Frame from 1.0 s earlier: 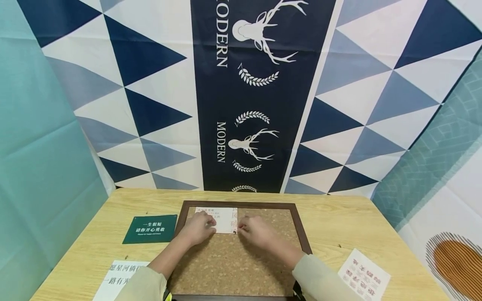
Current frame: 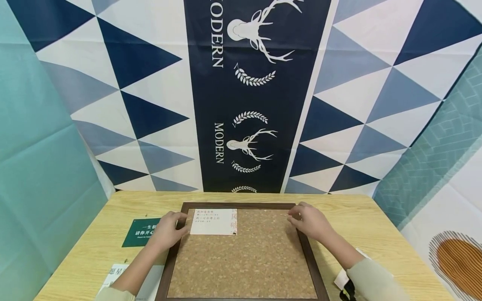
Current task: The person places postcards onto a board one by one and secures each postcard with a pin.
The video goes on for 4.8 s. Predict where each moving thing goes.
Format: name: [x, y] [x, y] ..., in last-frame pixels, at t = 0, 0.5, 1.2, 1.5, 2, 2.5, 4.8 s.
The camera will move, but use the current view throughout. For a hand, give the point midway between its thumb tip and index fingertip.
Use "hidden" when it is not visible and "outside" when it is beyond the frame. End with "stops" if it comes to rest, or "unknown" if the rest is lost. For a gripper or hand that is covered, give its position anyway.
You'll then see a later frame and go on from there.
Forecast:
white postcard with red characters: [359, 274] [359, 274] [359, 274] [359, 274] [363, 276] [361, 276] [348, 239]
left hand: [195, 222] [190, 226] [190, 230] stops
right hand: [297, 218] [321, 225] [350, 233] [359, 240] [363, 250] [364, 251] [368, 223]

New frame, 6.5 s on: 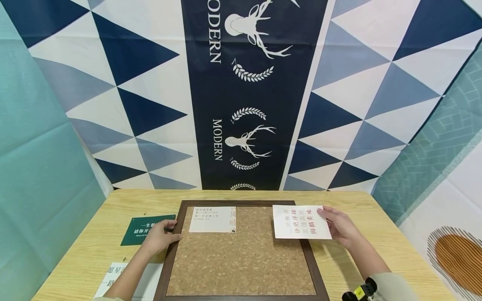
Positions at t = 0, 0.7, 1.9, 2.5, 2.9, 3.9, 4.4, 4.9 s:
white postcard with red characters: [301, 222] [292, 221] [280, 219] [276, 220] [275, 219] [271, 220] stops
right hand: [325, 208] [317, 208] [306, 207] [302, 208] [300, 207] [295, 208] stops

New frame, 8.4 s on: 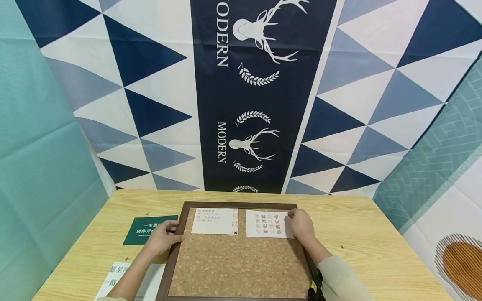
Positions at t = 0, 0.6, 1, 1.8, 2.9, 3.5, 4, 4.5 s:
right hand: [296, 216] [305, 212] [315, 213] [336, 222] [351, 243] [351, 248] stops

